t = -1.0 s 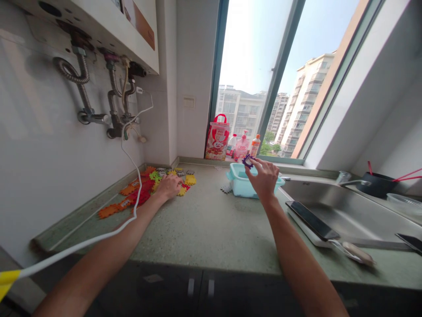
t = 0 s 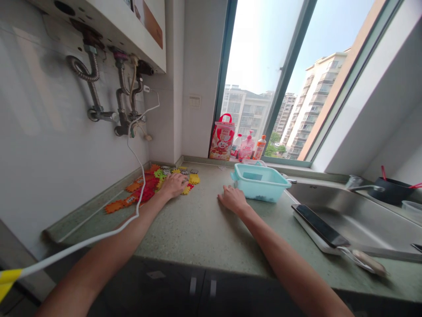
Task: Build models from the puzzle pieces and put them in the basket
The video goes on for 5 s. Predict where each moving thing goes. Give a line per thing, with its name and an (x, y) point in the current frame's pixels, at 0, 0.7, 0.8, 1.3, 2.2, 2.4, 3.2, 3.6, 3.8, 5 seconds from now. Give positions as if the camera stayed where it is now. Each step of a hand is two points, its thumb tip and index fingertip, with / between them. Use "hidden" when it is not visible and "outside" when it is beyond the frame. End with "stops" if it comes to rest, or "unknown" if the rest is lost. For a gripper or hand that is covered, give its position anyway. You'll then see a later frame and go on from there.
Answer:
grey puzzle piece: (223, 192) (214, 197) (217, 196) (219, 195) (215, 184) (209, 190) (211, 197) (210, 196) (211, 196) (236, 166)
grey puzzle piece: hidden hidden hidden hidden (206, 199) (206, 199) (206, 198) (205, 197) (205, 197) (235, 167)
grey puzzle piece: hidden hidden hidden hidden hidden hidden (168, 167) (168, 166) (170, 167) (210, 197)
left hand: (187, 182)/(187, 179) (192, 190)/(188, 190) (189, 186)/(186, 187) (176, 183)/(176, 180) (195, 185)/(199, 182) (179, 175)/(183, 172) (171, 171)/(166, 167) (172, 169)/(163, 165) (174, 170)/(165, 168) (212, 203)/(212, 194)
right hand: (220, 194)/(224, 192) (212, 199)/(208, 195) (214, 198)/(211, 195) (217, 198)/(215, 195) (215, 188)/(214, 183) (210, 196)/(209, 192) (208, 202)/(207, 198) (207, 202)/(207, 197) (206, 202)/(207, 196) (236, 172)/(235, 167)

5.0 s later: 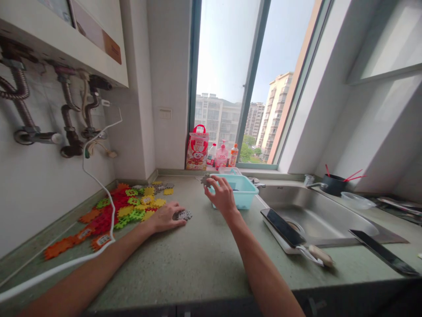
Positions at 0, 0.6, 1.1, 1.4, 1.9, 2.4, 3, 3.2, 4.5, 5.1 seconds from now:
grey puzzle piece: (184, 215) (186, 217) (186, 218) (187, 218) (235, 178) hidden hidden hidden hidden hidden
grey puzzle piece: (169, 186) (169, 186) (169, 186) (169, 186) (169, 186) (169, 186) (171, 187) (172, 187) (195, 202) (189, 210)
left hand: (186, 222)/(187, 211) (187, 226)/(191, 213) (145, 193)/(148, 188) (145, 194)/(142, 192) (140, 195)/(138, 192) (144, 197)/(140, 195) (144, 197)/(142, 189) (144, 198)/(139, 192) (178, 214)/(181, 215) (171, 201)/(164, 203)
right hand: (207, 187)/(207, 182) (214, 185)/(213, 180) (185, 223)/(180, 217) (183, 225)/(181, 218) (231, 180)/(237, 175) (183, 210)/(180, 201) (176, 190)/(173, 183) (177, 190)/(175, 187) (194, 204)/(194, 199) (186, 214)/(187, 209)

